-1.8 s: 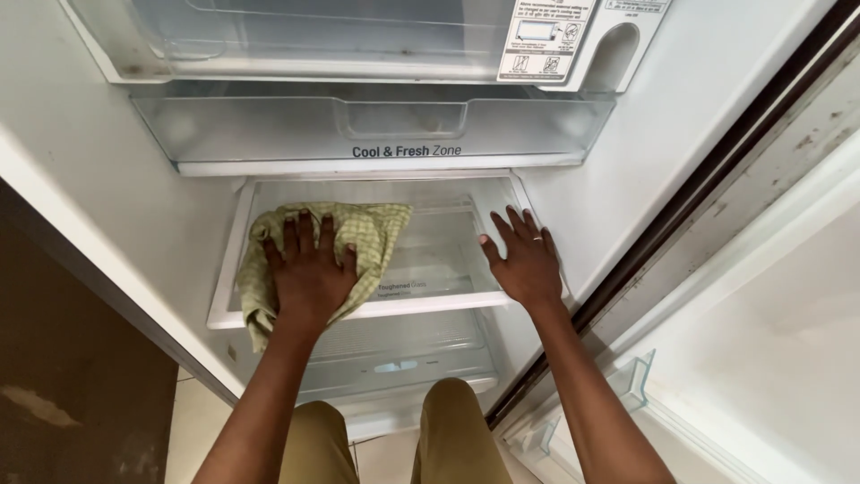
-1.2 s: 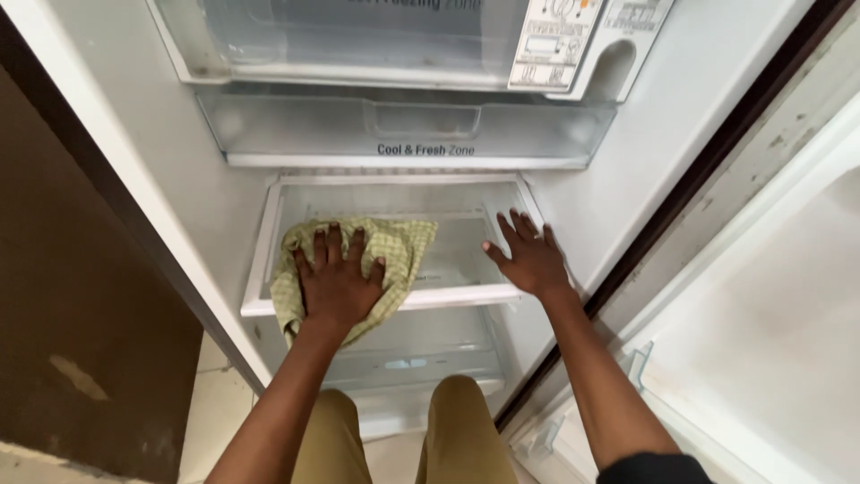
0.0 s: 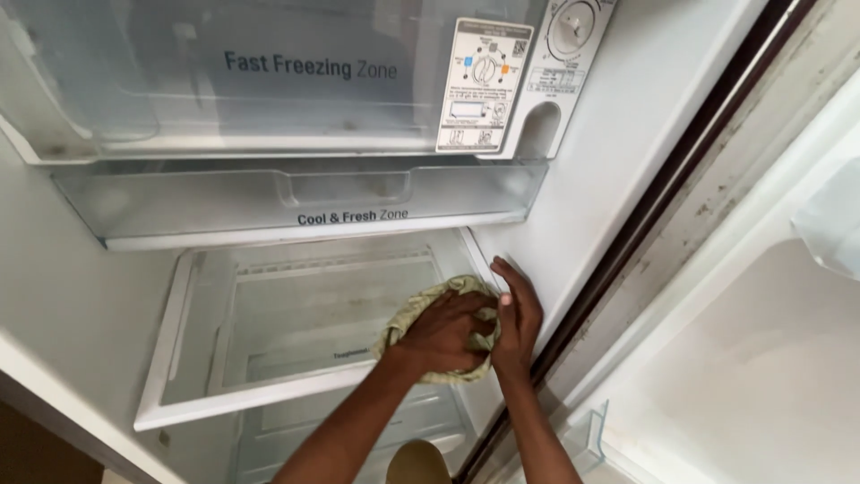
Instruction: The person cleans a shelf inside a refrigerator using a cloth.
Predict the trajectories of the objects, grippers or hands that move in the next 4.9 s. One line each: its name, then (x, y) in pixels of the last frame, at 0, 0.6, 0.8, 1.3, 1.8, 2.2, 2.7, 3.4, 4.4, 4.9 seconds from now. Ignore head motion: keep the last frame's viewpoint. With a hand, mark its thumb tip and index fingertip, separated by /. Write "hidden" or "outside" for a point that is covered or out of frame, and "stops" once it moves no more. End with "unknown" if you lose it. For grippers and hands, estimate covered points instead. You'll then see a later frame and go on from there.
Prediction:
green checkered cloth: (441, 327) (455, 310) (452, 300) (412, 270) (416, 313) (436, 269) (418, 266) (233, 290) (409, 251) (261, 266)
left hand: (479, 361)/(491, 336) (502, 326)/(492, 281) (498, 308)/(482, 267) (428, 254)/(415, 225) (460, 319)/(471, 294) (473, 262)/(473, 228) (447, 250)/(436, 225) (256, 268)/(231, 242) (426, 230)/(419, 220) (297, 239)/(280, 225)
right hand: (504, 290)/(497, 264) (511, 318)/(492, 311) (502, 291)/(481, 289) (484, 259)/(465, 266) (490, 270)/(467, 283) (486, 269)/(469, 285) (485, 265)/(468, 283) (477, 270)/(464, 290) (480, 265)/(478, 290) (474, 269)/(471, 282)

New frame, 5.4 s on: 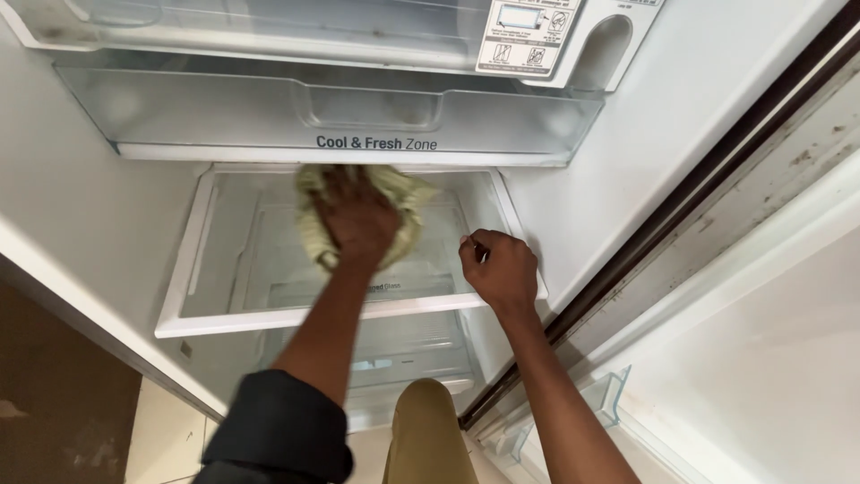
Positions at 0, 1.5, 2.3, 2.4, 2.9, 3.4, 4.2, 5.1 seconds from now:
green checkered cloth: (360, 215) (421, 258) (389, 273) (425, 282) (306, 270) (275, 226) (268, 224) (304, 295)
left hand: (406, 199)/(382, 171) (454, 259)/(459, 226) (418, 262)/(405, 220) (467, 279)/(457, 237) (324, 262)/(317, 227) (323, 203)/(301, 171) (289, 210)/(295, 185) (319, 291)/(325, 253)
right hand: (465, 238)/(470, 252) (491, 242)/(489, 238) (485, 244)/(486, 240) (484, 245)/(486, 238) (489, 246)/(485, 243) (488, 245)/(486, 240) (489, 247)/(486, 244) (487, 250)/(486, 249)

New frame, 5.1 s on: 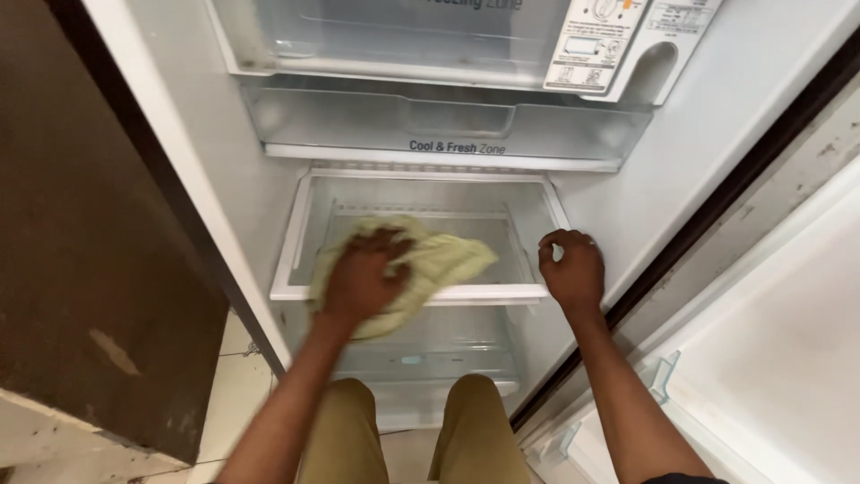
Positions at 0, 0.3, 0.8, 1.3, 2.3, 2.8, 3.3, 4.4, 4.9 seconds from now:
green checkered cloth: (392, 273) (339, 245) (387, 207) (507, 216) (344, 210) (372, 227) (511, 226) (428, 212) (365, 209)
left hand: (405, 270)/(411, 240) (346, 239)/(343, 208) (423, 184)/(415, 177) (540, 189)/(527, 182) (363, 190)/(357, 171) (386, 217)/(373, 191) (538, 209)/(540, 184) (437, 196)/(434, 178) (374, 191)/(367, 170)

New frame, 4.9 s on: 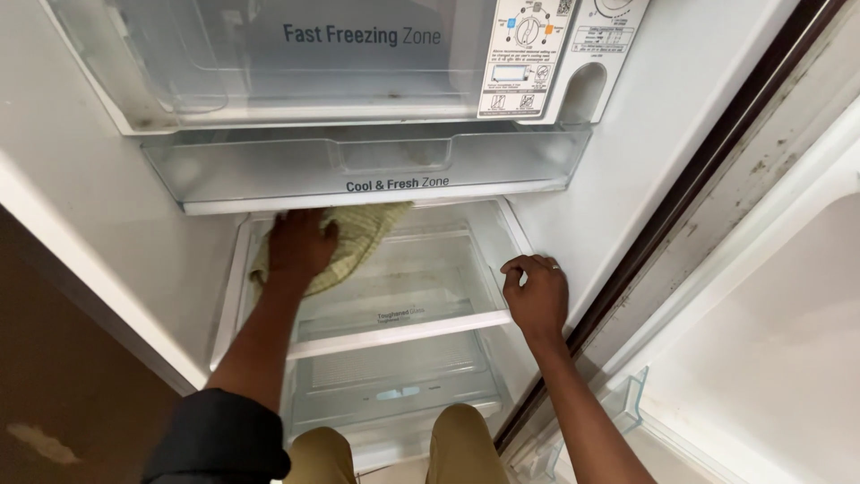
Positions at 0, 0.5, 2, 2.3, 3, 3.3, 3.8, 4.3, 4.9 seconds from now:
green checkered cloth: (325, 246) (315, 247) (310, 295) (305, 262) (457, 273) (356, 274) (338, 284) (376, 248) (431, 255)
left hand: (333, 226)/(323, 205) (324, 217)/(310, 206) (322, 291)/(318, 257) (323, 252)/(300, 227) (488, 280)/(486, 247) (375, 270)/(364, 240) (356, 276)/(339, 245) (406, 229)/(384, 202) (442, 250)/(438, 224)
right hand: (517, 270)/(509, 270) (519, 265)/(510, 266) (511, 265)/(514, 257) (510, 267)/(510, 263) (513, 267)/(520, 241) (506, 266)/(508, 240) stops

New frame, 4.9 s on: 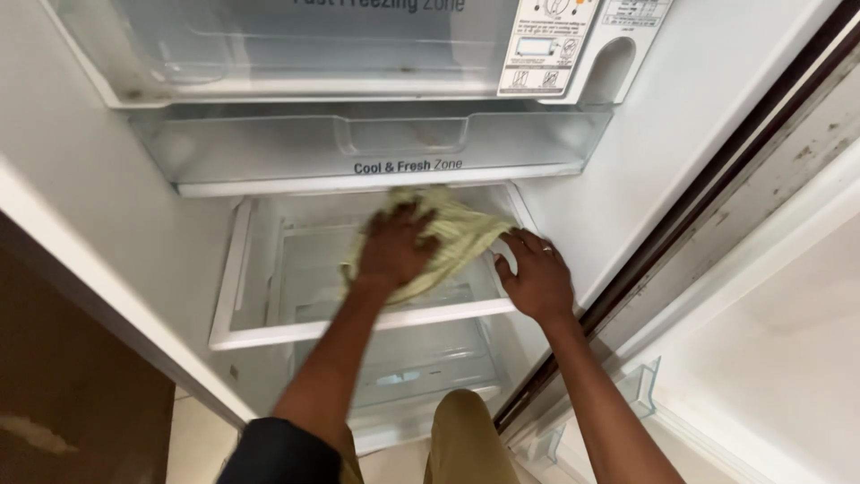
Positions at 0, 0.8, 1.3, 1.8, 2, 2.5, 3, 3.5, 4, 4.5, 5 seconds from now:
green checkered cloth: (423, 243) (307, 258) (295, 257) (323, 251) (309, 261) (330, 263) (321, 264) (454, 280) (283, 257) (472, 242) (472, 253)
left hand: (435, 238)/(431, 210) (312, 234)/(303, 216) (306, 222)/(316, 198) (348, 258)/(346, 222) (337, 233)/(329, 220) (304, 216)/(294, 200) (345, 229)/(326, 200) (471, 263)/(482, 233) (307, 233)/(278, 214) (498, 225)/(484, 203) (490, 203)/(485, 195)
right hand: (500, 256)/(504, 233) (503, 259)/(503, 237) (503, 259)/(502, 238) (503, 259)/(501, 238) (504, 259)/(503, 239) (503, 259)/(501, 239) (506, 258)/(504, 239) (508, 259)/(503, 238) (506, 258)/(501, 238) (516, 249)/(521, 241) (512, 250)/(516, 242)

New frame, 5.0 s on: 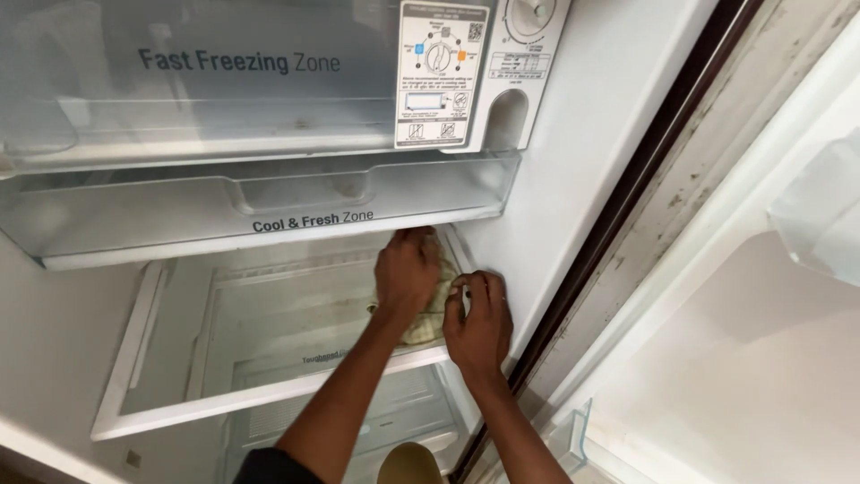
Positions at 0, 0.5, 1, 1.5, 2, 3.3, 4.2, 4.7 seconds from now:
green checkered cloth: (419, 296) (408, 303) (410, 303) (394, 294) (273, 289) (437, 249) (300, 295) (240, 353)
left hand: (432, 243)/(429, 234) (413, 234)/(402, 234) (413, 259)/(396, 243) (417, 268)/(404, 249) (302, 275)/(289, 250) (460, 252)/(444, 217) (318, 280)/(319, 255) (263, 329)/(251, 292)
right hand: (455, 293)/(458, 285) (453, 292)/(455, 280) (460, 291)/(463, 271) (459, 286)/(464, 273) (465, 280)/(463, 276) (469, 277)/(473, 252) (454, 286)/(452, 274) (453, 296)/(449, 266)

